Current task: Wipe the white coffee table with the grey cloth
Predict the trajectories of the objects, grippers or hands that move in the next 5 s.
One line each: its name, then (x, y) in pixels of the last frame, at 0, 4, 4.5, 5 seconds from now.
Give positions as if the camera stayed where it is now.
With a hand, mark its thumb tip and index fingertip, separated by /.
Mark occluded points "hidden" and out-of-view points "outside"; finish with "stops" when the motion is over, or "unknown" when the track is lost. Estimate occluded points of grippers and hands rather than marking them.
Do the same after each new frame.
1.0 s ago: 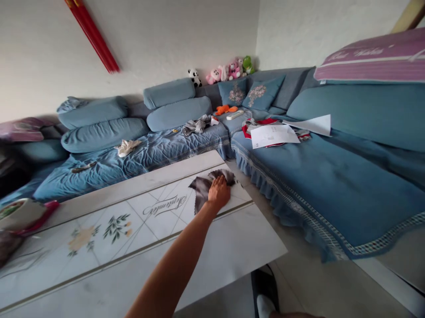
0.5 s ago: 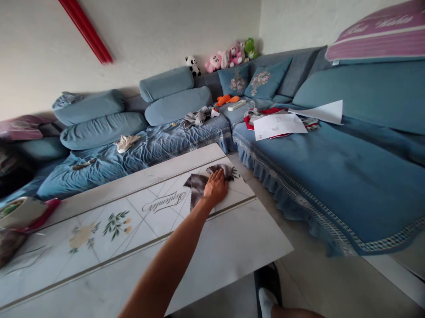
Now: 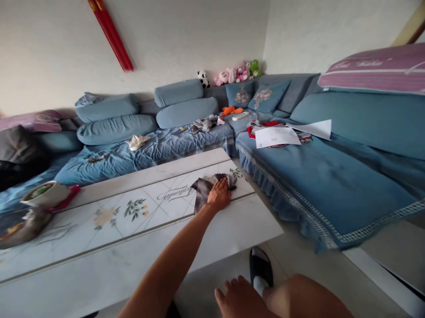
grey cloth: (212, 188) (163, 227) (147, 231) (131, 235)
left hand: (227, 192)/(227, 181) (177, 225)/(177, 211) unknown

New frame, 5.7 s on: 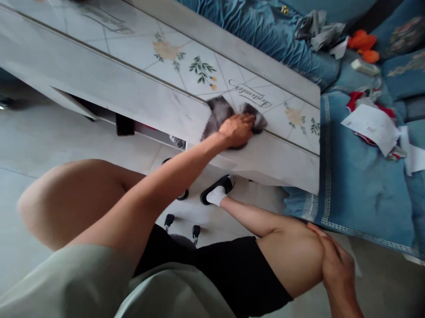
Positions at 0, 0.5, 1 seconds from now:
grey cloth: (232, 121) (193, 98) (129, 80)
left hand: (248, 131)/(252, 120) (215, 104)/(216, 90) (160, 77)/(158, 67)
right hand: (316, 228)/(306, 224) (316, 236)/(312, 233) unknown

